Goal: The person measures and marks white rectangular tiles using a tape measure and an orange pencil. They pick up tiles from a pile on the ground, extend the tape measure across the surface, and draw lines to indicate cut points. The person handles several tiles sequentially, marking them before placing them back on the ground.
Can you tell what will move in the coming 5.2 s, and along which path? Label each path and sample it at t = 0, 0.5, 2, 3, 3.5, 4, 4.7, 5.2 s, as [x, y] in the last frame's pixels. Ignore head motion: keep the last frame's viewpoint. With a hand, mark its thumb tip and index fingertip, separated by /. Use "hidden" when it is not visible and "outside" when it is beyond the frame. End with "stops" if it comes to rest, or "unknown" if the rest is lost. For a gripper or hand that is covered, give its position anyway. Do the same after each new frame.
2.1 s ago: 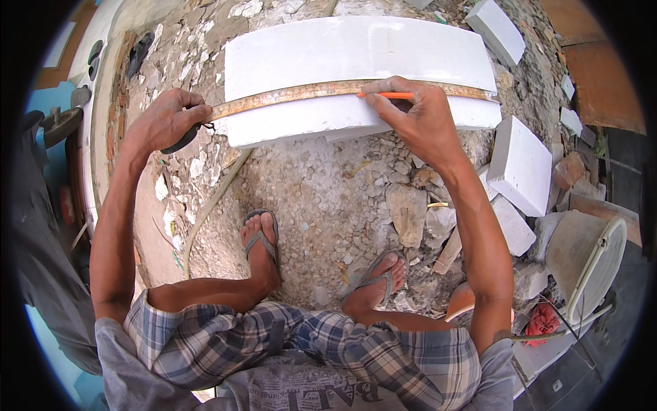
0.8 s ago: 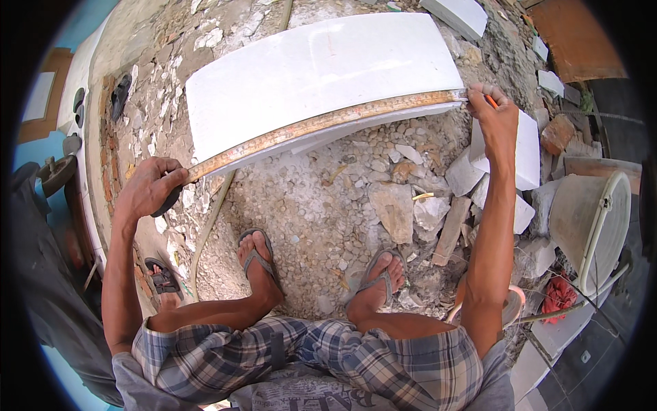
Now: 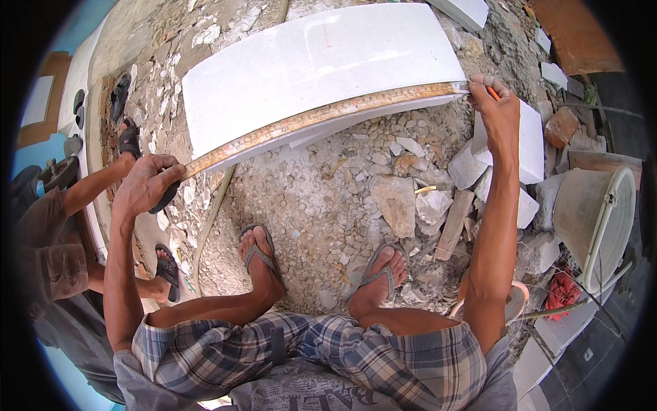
tape measure with worn yellow blade: [306, 118] [303, 116] [297, 121] [295, 99] [290, 99] [291, 99] [291, 96] [287, 95]
orange pencil: [493, 94] [512, 99] [387, 97] [442, 59] [383, 80] [383, 81] stops
left hand: [181, 169]/[175, 183] [177, 165]/[171, 177] [181, 165]/[173, 182] [179, 152]/[174, 167] [176, 147]/[170, 161] [176, 143]/[169, 155] stops
right hand: [473, 84]/[471, 80] [484, 73]/[474, 62] [372, 109]/[371, 106] [417, 61]/[414, 59] [366, 84]/[369, 85] stops

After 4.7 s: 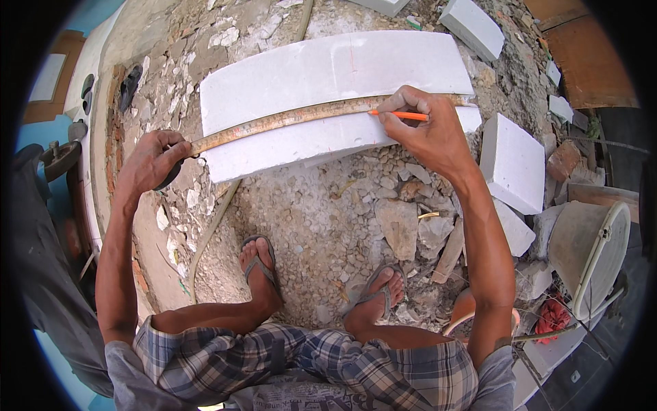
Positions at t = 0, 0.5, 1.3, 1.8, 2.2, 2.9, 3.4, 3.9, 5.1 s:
tape measure with worn yellow blade: [308, 113] [304, 112] [305, 109] [356, 93] [263, 105] [346, 87] stops
orange pencil: [402, 115] [401, 116] [472, 112] [535, 144] [388, 223] [480, 196] [428, 148] [417, 146] [420, 147]
left hand: [187, 147]/[179, 158] [187, 146]/[179, 155] [183, 146]/[178, 158] [176, 124]/[166, 133] [216, 70]/[210, 71] [337, 39]/[326, 32] [342, 41]/[330, 34] [337, 44]/[327, 36] [334, 43]/[328, 35]
right hand: [387, 118]/[385, 115] [386, 117]/[384, 114] [439, 95]/[435, 84] [520, 108]/[518, 112] [367, 207]/[372, 207] [460, 178]/[447, 169] [404, 136]/[398, 127] [400, 140]/[395, 136] [402, 140]/[401, 146]

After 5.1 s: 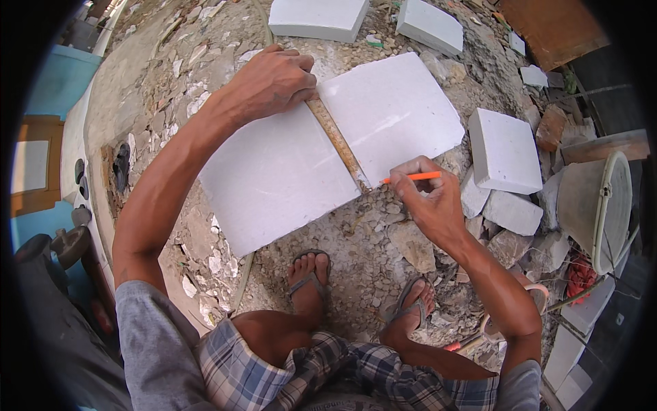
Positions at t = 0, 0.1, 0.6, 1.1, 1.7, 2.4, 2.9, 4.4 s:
tape measure with worn yellow blade: [332, 133] [332, 133] [331, 133] [329, 132] [338, 147] [352, 170] stops
orange pencil: [414, 177] [413, 176] [413, 170] [414, 186] [397, 208] [398, 200] stops
left hand: [307, 95]/[299, 88] [307, 94]/[299, 88] [305, 95]/[299, 87] [306, 93]/[297, 88] [318, 112]/[312, 105] [333, 131]/[325, 122] [336, 134]/[322, 127] [336, 137]/[325, 129]
right hand: [395, 176]/[396, 180] [394, 175]/[395, 179] [395, 169]/[393, 173] [394, 183]/[394, 198] [371, 208]/[371, 215] [377, 197]/[368, 201] [371, 197]/[369, 209] [372, 202]/[368, 206]

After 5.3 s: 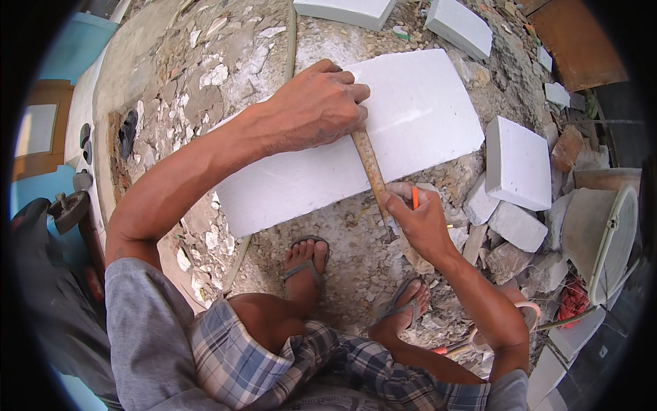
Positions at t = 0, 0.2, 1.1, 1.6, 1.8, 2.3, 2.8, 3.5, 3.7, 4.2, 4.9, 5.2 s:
tape measure with worn yellow blade: [369, 162] [370, 162] [369, 169] [370, 168] [371, 168] [371, 169] [371, 170] [347, 131] [343, 122] stops
orange pencil: [415, 197] [416, 197] [412, 145] [407, 147] [406, 147] [406, 147] [406, 148] [447, 172] [421, 156] [405, 149] stops
left hand: [347, 124]/[344, 117] [352, 128]/[343, 118] [348, 127]/[341, 119] [347, 123]/[342, 120] [347, 126]/[346, 121] [350, 126]/[341, 117] [349, 127]/[340, 118] [322, 88]/[316, 76] [319, 80]/[313, 69] stops
right hand: [385, 196]/[380, 198] [385, 196]/[380, 198] [393, 142]/[385, 140] [387, 148]/[383, 145] [386, 148]/[383, 144] [387, 148]/[382, 143] [387, 150]/[382, 145] [432, 166]/[420, 164] [402, 154]/[396, 150] [385, 150]/[383, 148] stops

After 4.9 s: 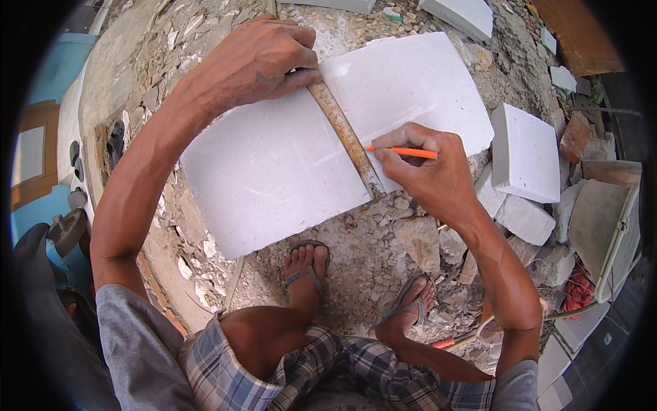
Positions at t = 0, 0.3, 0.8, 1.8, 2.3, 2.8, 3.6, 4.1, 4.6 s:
tape measure with worn yellow blade: [337, 120] [335, 120] [335, 123] [326, 129] [293, 142] [295, 141] [298, 140] stops
orange pencil: [404, 151] [403, 150] [411, 153] [425, 138] [424, 133] [386, 163] [366, 168] stops
left hand: [307, 77]/[299, 64] [306, 76]/[299, 64] [306, 81]/[299, 72] [290, 84]/[286, 74] [257, 96]/[248, 88] [269, 96]/[256, 84] [272, 89]/[258, 84] [275, 94]/[264, 85] [273, 94]/[263, 84]
right hand: [384, 154]/[380, 150] [383, 154]/[379, 150] [388, 155]/[385, 153] [401, 137]/[398, 135] [399, 135]/[396, 131] [361, 169]/[362, 170] [345, 173]/[347, 172] [341, 173]/[346, 172] [341, 173]/[342, 169]

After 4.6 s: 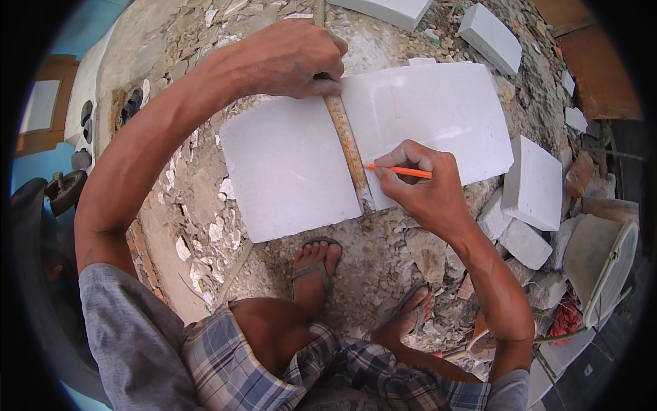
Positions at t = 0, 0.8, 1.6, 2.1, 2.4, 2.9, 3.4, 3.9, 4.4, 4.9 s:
tape measure with worn yellow blade: [346, 137] [311, 167] [322, 212] [330, 195] [334, 192] [339, 193] [331, 185] [321, 138] [306, 108] [287, 58]
orange pencil: [402, 171] [504, 199] [420, 227] [476, 160] [475, 151] [505, 144] [440, 131] [481, 139] [463, 177] [519, 162]
left hand: [327, 88]/[319, 77] [272, 130]/[275, 118] [275, 208]/[265, 206] [229, 220]/[220, 224] [237, 214]/[229, 218] [237, 214]/[230, 221] [232, 214]/[227, 218] [217, 186]/[209, 194] [220, 180]/[217, 199] [216, 149]/[214, 171]
right hand: [383, 174]/[383, 170] [496, 195]/[493, 197] [409, 241]/[402, 229] [465, 182]/[458, 168] [458, 178]/[452, 161] [480, 158]/[470, 133] [438, 169]/[430, 149] [455, 170]/[462, 124] [458, 167]/[452, 154] [505, 152]/[518, 146]

